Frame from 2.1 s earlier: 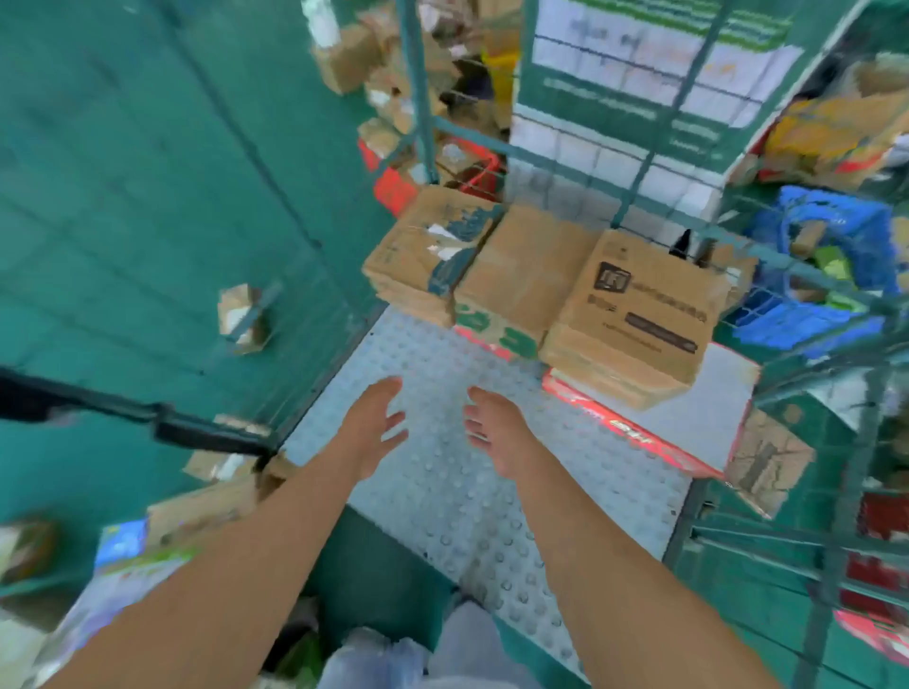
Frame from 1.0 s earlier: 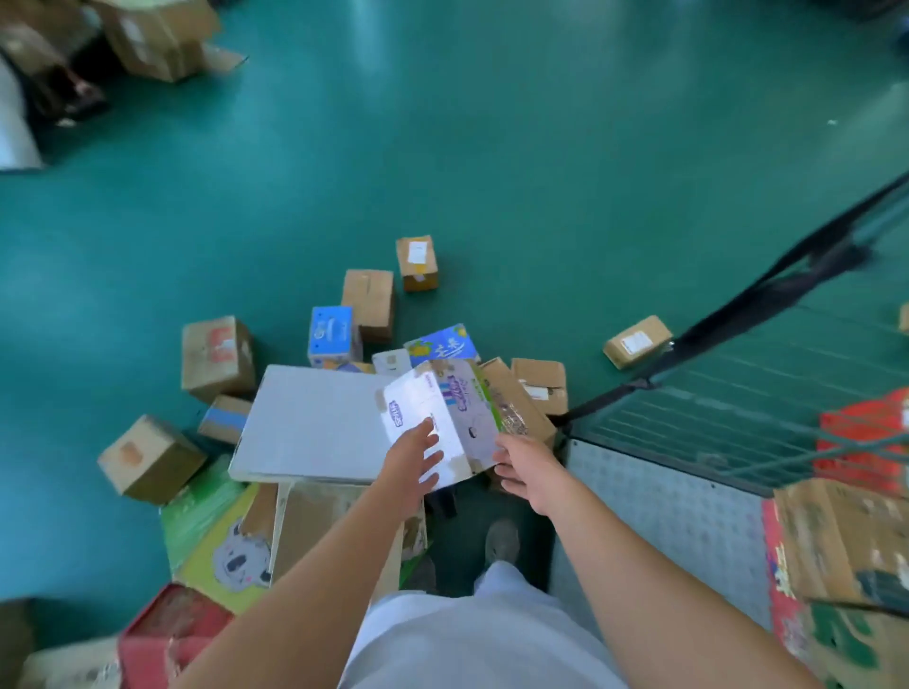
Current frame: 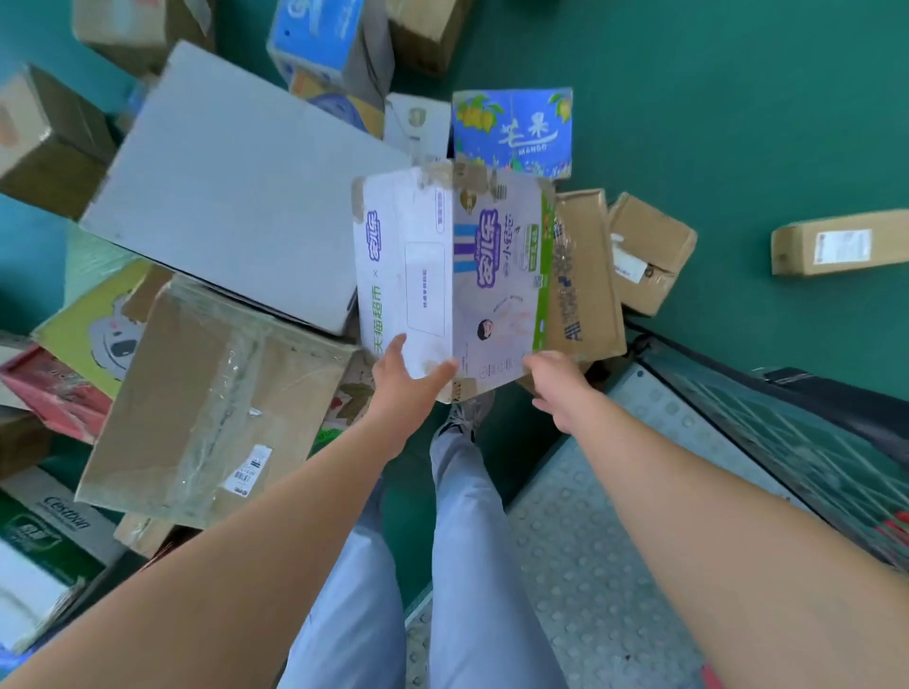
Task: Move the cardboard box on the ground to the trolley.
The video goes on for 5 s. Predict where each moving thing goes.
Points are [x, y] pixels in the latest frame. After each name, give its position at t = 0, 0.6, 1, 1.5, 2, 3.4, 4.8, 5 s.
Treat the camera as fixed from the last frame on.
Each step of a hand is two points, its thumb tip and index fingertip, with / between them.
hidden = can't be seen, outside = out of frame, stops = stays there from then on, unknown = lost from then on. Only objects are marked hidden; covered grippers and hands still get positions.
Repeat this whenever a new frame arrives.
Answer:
white and purple diaper box: [454, 277] [461, 271] [457, 269] [506, 622] outside outside outside outside
left hand: [452, 356]/[404, 335] [441, 348]/[403, 317] [377, 314]/[376, 313] [471, 568]/[452, 541] outside outside outside outside
right hand: [530, 362]/[523, 365] [525, 309]/[529, 335] [535, 350]/[541, 359] outside outside outside outside outside

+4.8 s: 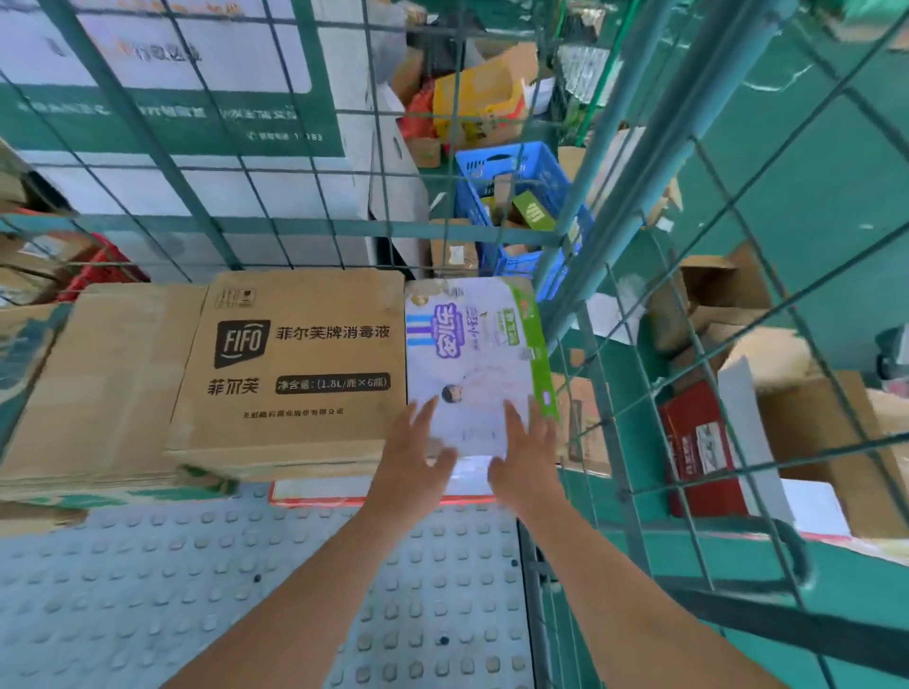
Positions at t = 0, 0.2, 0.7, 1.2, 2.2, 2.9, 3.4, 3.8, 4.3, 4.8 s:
left hand: [449, 447]/[438, 397] [434, 491]/[434, 427] [358, 526]/[350, 487] outside unknown
right hand: [502, 458]/[509, 395] [462, 493]/[477, 417] [407, 511]/[432, 458] outside unknown

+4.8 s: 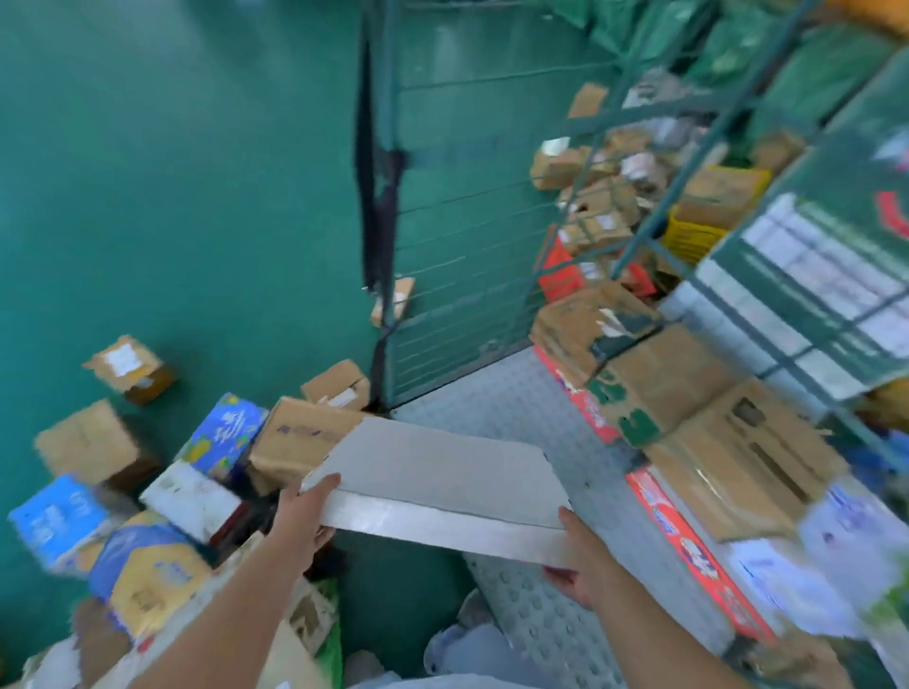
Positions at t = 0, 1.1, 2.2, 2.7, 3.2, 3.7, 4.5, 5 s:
plain white flat box: [443, 486] [610, 377] [630, 340] [636, 333] stops
left hand: [344, 473]/[322, 479] [577, 311]/[555, 304] [593, 330]/[591, 322] [559, 339]/[552, 333] [462, 371]/[449, 376] [290, 458]/[288, 461] [159, 591]/[165, 599] [276, 569]/[282, 577]
right hand: [552, 512]/[555, 532] [718, 428]/[711, 448] [651, 361]/[660, 362] [634, 354]/[633, 354] [533, 375]/[536, 372] [353, 413]/[352, 419] [209, 519]/[214, 522] [270, 557]/[276, 560]

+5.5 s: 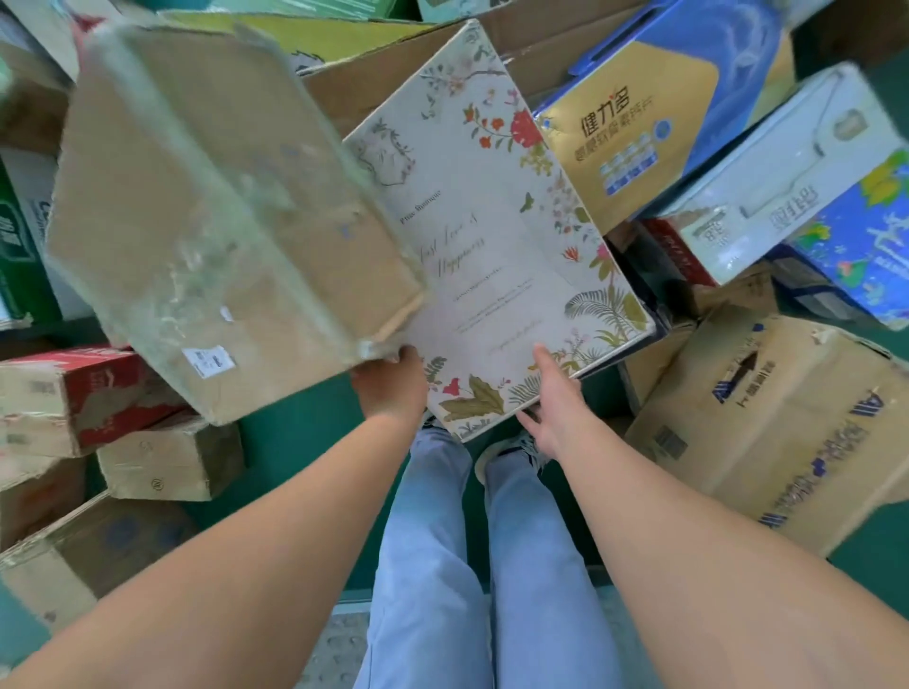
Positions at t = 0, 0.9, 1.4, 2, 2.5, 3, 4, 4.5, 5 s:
floral patterned flat box: [490, 241] [619, 354] hidden hidden outside outside outside outside outside
taped brown box with white label: [234, 227] [214, 345] stops
left hand: [394, 357]/[383, 357] [466, 373]/[462, 374] unknown
right hand: [531, 338]/[549, 367] [703, 468]/[640, 497] unknown

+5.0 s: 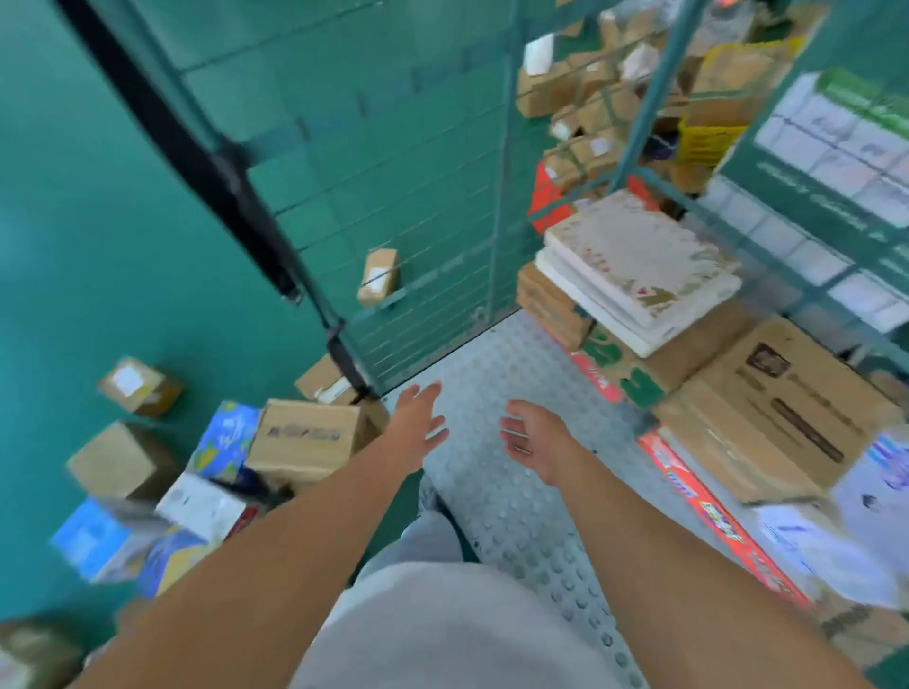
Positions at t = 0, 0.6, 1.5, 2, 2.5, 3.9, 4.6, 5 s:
yellow-green koala copier paper box: outside outside outside outside outside outside [153, 648] [384, 505]
left hand: [442, 386]/[432, 388] [212, 589]/[221, 597] outside outside outside outside outside [246, 573]/[246, 591]
right hand: [504, 407]/[502, 415] [267, 553]/[276, 557] outside outside outside outside unknown

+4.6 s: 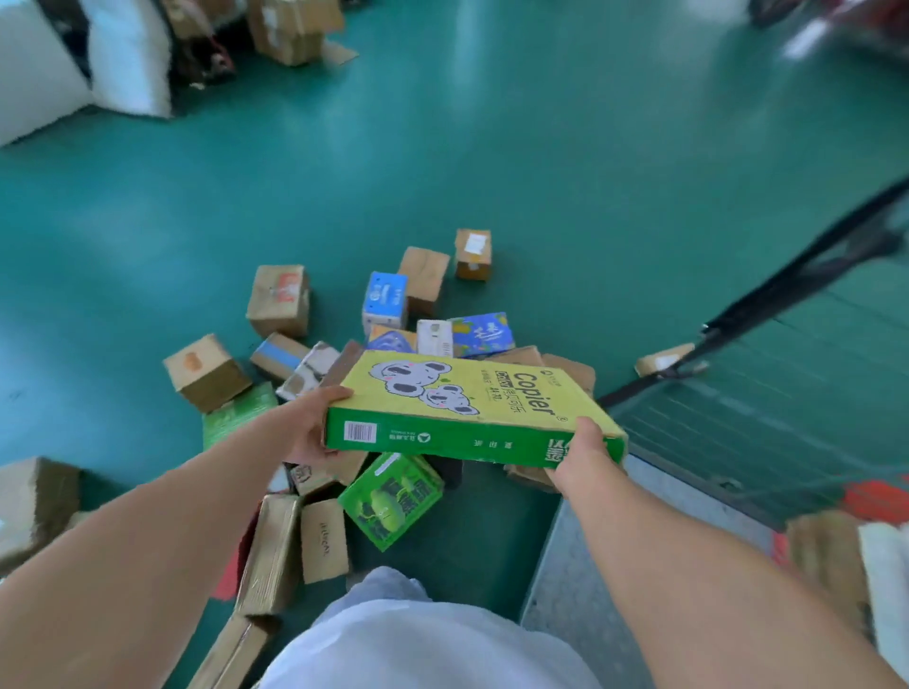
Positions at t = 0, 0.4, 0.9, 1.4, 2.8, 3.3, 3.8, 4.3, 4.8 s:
yellow-green koala copier paper box: [472, 408] [666, 529] [826, 667] outside outside outside stops
left hand: [355, 397]/[352, 417] [575, 448]/[559, 455] [790, 516]/[764, 523] outside/[888, 510] outside outside outside [757, 496]/[727, 502] [549, 407]/[532, 422]

